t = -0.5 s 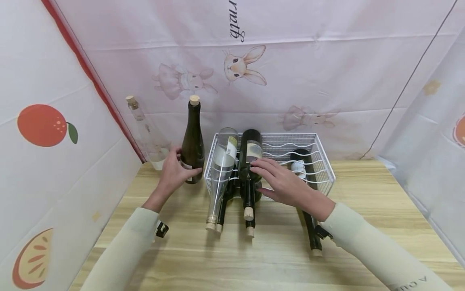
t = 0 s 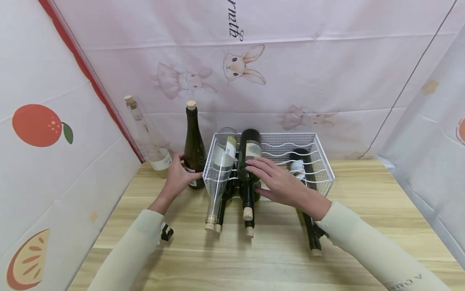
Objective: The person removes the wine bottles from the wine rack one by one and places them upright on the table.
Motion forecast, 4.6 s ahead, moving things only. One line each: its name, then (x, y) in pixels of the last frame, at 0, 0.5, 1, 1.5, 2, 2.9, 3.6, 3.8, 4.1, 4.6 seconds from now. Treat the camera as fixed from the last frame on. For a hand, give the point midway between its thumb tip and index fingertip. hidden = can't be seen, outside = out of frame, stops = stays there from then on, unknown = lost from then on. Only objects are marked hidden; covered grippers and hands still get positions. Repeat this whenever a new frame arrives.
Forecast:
tapered dark green wine bottle: (194, 150) (194, 151) (193, 150) (191, 150) (192, 150) (180, 146) stops
left hand: (193, 163) (195, 164) (196, 164) (198, 165) (197, 165) (190, 160) (190, 156) (194, 159) (200, 158) (209, 155)
right hand: (248, 179) (247, 176) (246, 176) (245, 173) (243, 173) (245, 172) (252, 164) (254, 161) (258, 156) (252, 161)

